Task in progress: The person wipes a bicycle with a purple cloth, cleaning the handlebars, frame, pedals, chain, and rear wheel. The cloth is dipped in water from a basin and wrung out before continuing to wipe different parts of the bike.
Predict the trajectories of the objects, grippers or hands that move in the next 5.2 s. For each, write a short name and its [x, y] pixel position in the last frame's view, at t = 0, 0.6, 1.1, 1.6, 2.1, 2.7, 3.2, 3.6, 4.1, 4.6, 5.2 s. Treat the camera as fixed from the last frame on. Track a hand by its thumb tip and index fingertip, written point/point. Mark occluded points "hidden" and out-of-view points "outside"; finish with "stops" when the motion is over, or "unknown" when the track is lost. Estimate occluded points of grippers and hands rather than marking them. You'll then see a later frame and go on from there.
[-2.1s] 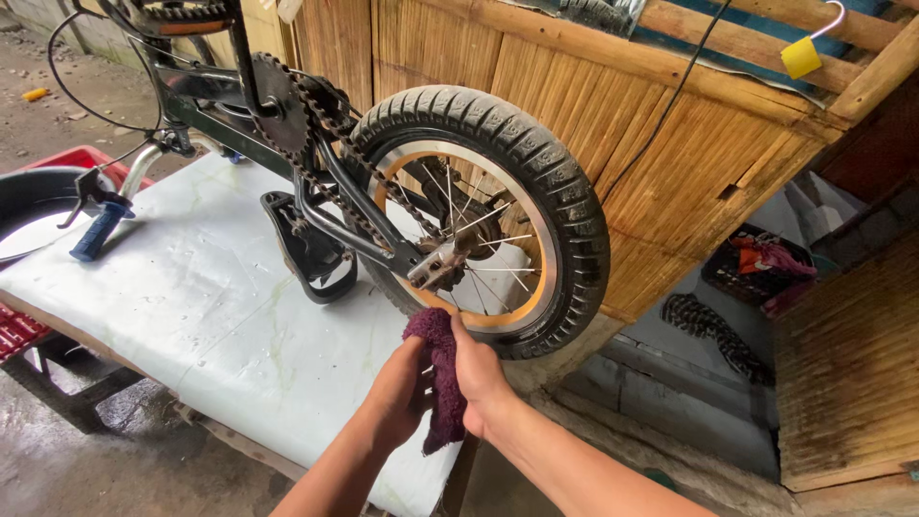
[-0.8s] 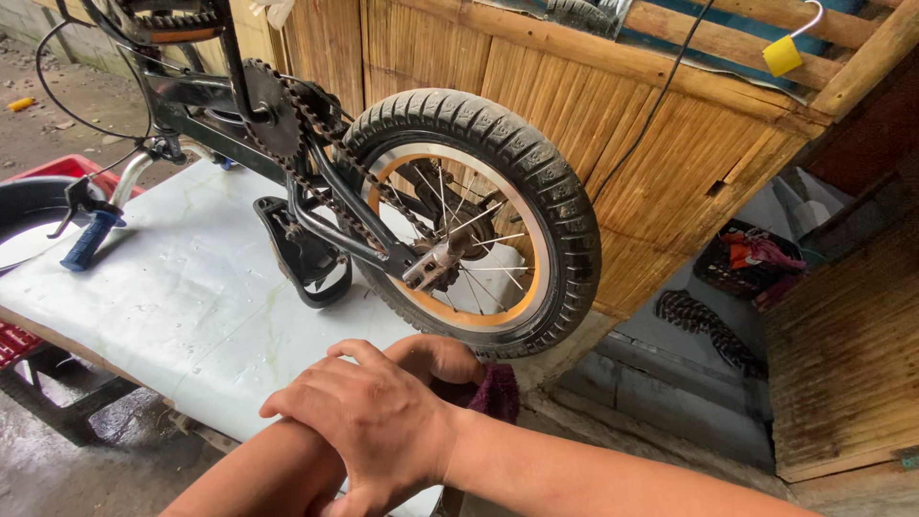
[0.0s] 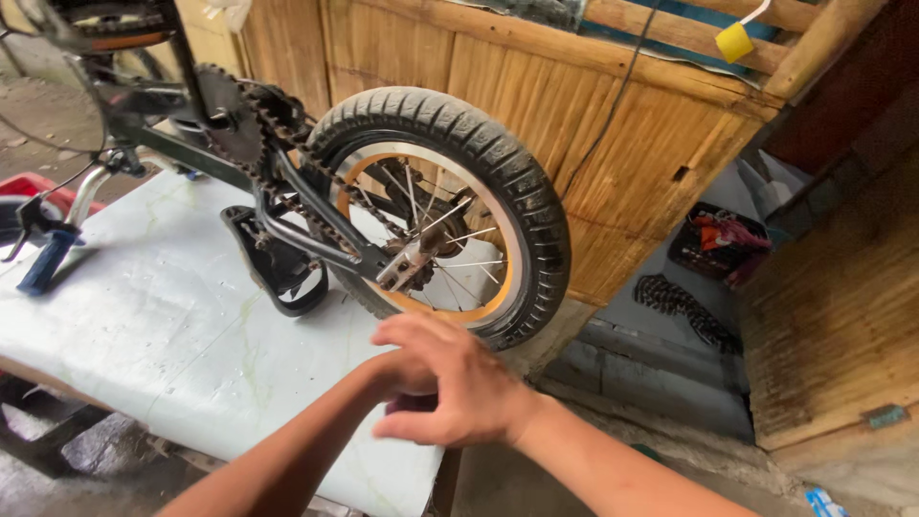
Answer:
purple cloth: [408, 405] [507, 288] [513, 263] [506, 239] [497, 215] [518, 234] [494, 195] [517, 315] [506, 208] [520, 263] [506, 311]
left hand: [470, 386]/[480, 395] [511, 293]/[508, 278] [525, 288]/[512, 251] [507, 226]/[500, 206] [491, 212]/[482, 201] [512, 250]/[480, 211] [481, 185]/[463, 157] [527, 340]/[496, 293] [494, 200]/[470, 170] [512, 250]/[500, 239] [506, 324]/[480, 294]
right hand: [385, 433]/[383, 341] [552, 292]/[557, 275] [551, 269]/[558, 258] [544, 231]/[555, 224] [547, 231]/[558, 223] [553, 233]/[560, 222] [555, 227]/[557, 205] [549, 209]/[553, 191] [554, 230]/[560, 206] [553, 227]/[556, 206] [558, 241]/[562, 216]

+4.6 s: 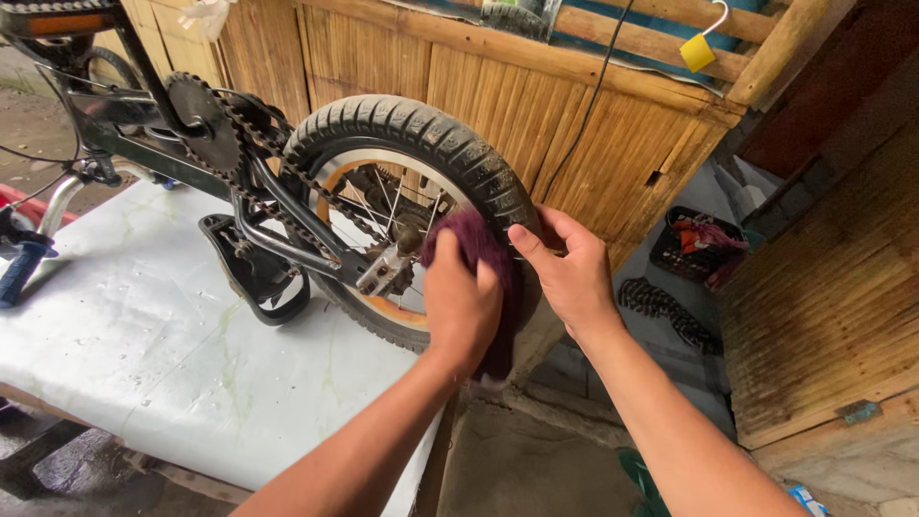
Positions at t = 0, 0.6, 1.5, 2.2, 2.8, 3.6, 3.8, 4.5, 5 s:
purple cloth: [485, 266] [476, 314] [437, 315] [461, 208] [481, 287] [446, 195] [491, 269] [456, 192] [476, 248]
bicycle rear wheel with orange rim: [411, 230] [413, 222] [407, 206] [411, 213] [416, 218] [407, 218] stops
left hand: [476, 254]/[464, 243] [476, 327]/[450, 298] [440, 331]/[422, 301] [451, 201]/[430, 178] [485, 302]/[471, 274] [441, 193]/[411, 169] [497, 272]/[474, 239] [430, 174]/[438, 163] [474, 245]/[462, 212]
right hand: [513, 230]/[518, 210] [520, 243]/[524, 219] [526, 257]/[528, 236] [523, 251]/[532, 226] [525, 261]/[529, 241] [521, 260]/[530, 235] [521, 244]/[526, 224] stops

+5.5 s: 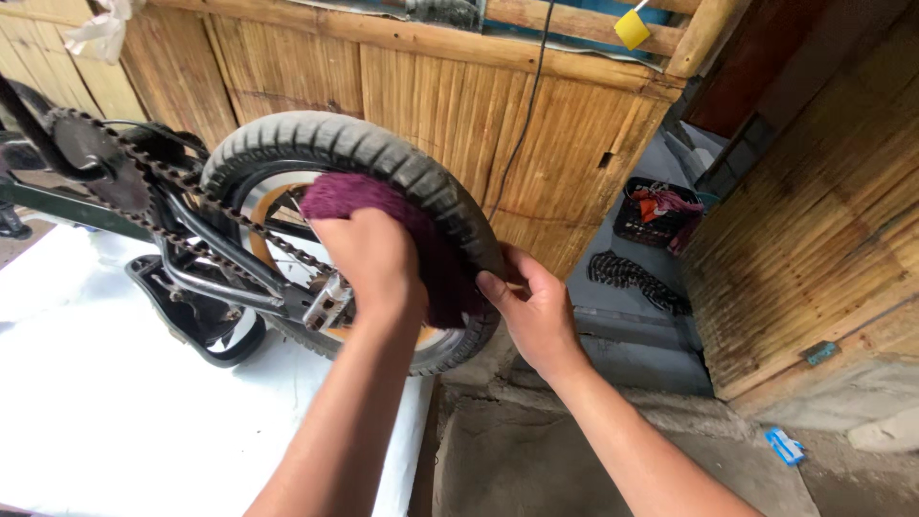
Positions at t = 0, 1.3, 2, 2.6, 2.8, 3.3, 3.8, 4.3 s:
purple cloth: [395, 218] [433, 254] [429, 259] [443, 262] [458, 313] [408, 346] [440, 326] [412, 241]
left hand: [359, 196]/[358, 180] [439, 264]/[407, 235] [398, 234]/[392, 221] [406, 235]/[406, 232] [448, 301]/[437, 299] [408, 361]/[392, 346] [439, 322]/[431, 313] [386, 227]/[382, 220]
right hand: [479, 275]/[486, 243] [468, 256]/[471, 228] [468, 259]/[473, 226] [471, 257]/[475, 227] [467, 250]/[471, 222] [468, 243]/[471, 215] [483, 284]/[485, 273] [483, 284]/[485, 270]

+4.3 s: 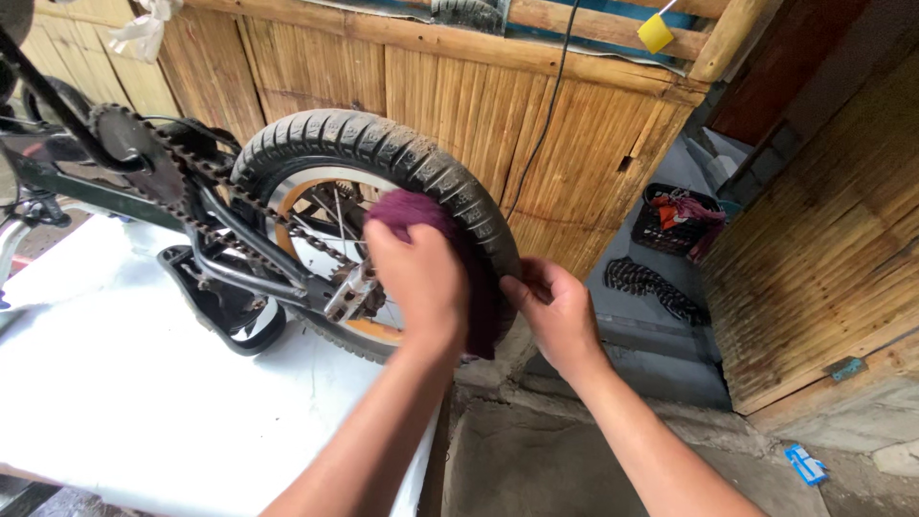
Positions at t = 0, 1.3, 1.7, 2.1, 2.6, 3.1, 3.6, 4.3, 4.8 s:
purple cloth: [438, 237] [477, 296] [439, 229] [462, 344] [441, 325] [440, 347] [412, 342] [462, 309] [469, 317]
left hand: [413, 223]/[410, 216] [453, 273]/[447, 263] [409, 212]/[397, 197] [461, 362]/[451, 340] [454, 340]/[441, 323] [442, 355]/[433, 334] [418, 364]/[408, 345] [454, 297]/[451, 292] [463, 313]/[456, 313]
right hand: [505, 282]/[507, 269] [501, 264]/[504, 253] [505, 270]/[508, 256] [492, 226]/[494, 220] [512, 306]/[508, 291] [506, 277]/[507, 266] [493, 241]/[496, 239] [496, 296]/[501, 291] [500, 285]/[505, 276]

